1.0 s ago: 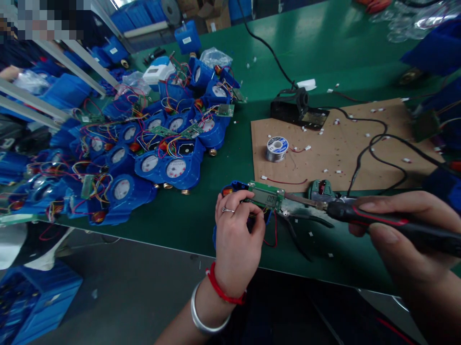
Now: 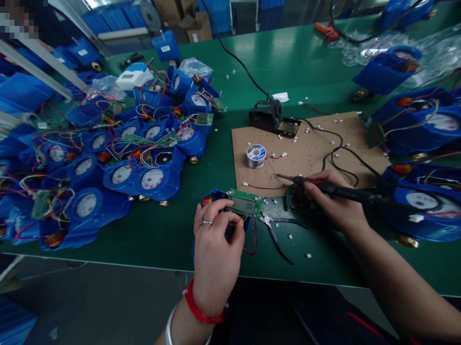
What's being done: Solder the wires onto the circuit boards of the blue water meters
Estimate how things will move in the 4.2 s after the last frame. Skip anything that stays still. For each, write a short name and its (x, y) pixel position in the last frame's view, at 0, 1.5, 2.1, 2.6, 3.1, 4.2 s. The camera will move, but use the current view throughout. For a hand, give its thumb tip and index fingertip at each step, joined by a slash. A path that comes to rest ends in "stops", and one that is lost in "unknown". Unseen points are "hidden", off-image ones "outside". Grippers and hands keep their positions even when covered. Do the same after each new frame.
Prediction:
black and red soldering iron: (337, 191) (332, 231) (338, 229) (354, 206) (362, 165) (294, 107)
left hand: (237, 220)/(240, 224) (237, 222)/(241, 224) (237, 221)/(241, 224) (237, 221)/(241, 224) (237, 221)/(240, 224) (231, 220)/(235, 214)
right hand: (306, 186)/(309, 181) (308, 235)/(307, 227) (316, 236)/(314, 224) (356, 210)/(351, 198) (364, 167)/(363, 162) (284, 103)/(285, 109)

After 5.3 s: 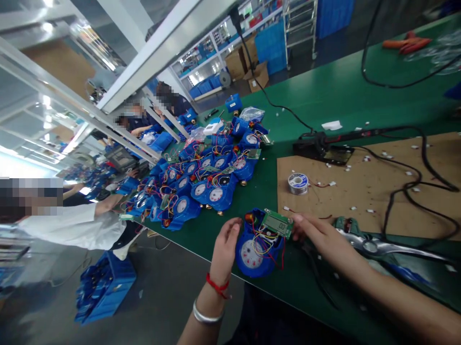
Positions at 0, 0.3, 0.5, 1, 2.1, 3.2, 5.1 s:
green water meter circuit board with LCD: (277, 224) (277, 220) (274, 216) (272, 218) (272, 218) (271, 221) hidden
left hand: (237, 224)/(242, 219) (247, 230)/(241, 215) (250, 230)/(244, 215) (249, 229)/(248, 217) (248, 229)/(248, 218) (245, 230)/(248, 221) (237, 236)/(244, 229)
right hand: (293, 218)/(291, 230) (285, 215)/(286, 223) (281, 211)/(281, 217) (277, 210)/(280, 217) (280, 212)/(279, 219) (282, 216)/(279, 222) unknown

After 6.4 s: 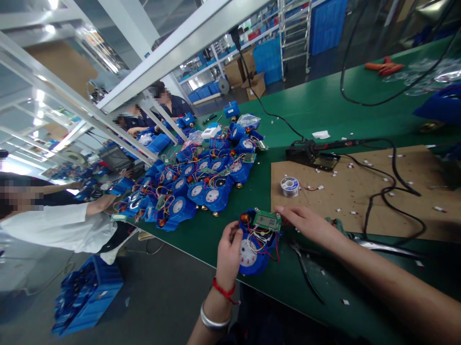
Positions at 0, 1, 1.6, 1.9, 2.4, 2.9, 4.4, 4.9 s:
right hand: (277, 208)/(278, 224) (275, 206)/(280, 224) (275, 221)/(273, 222) stops

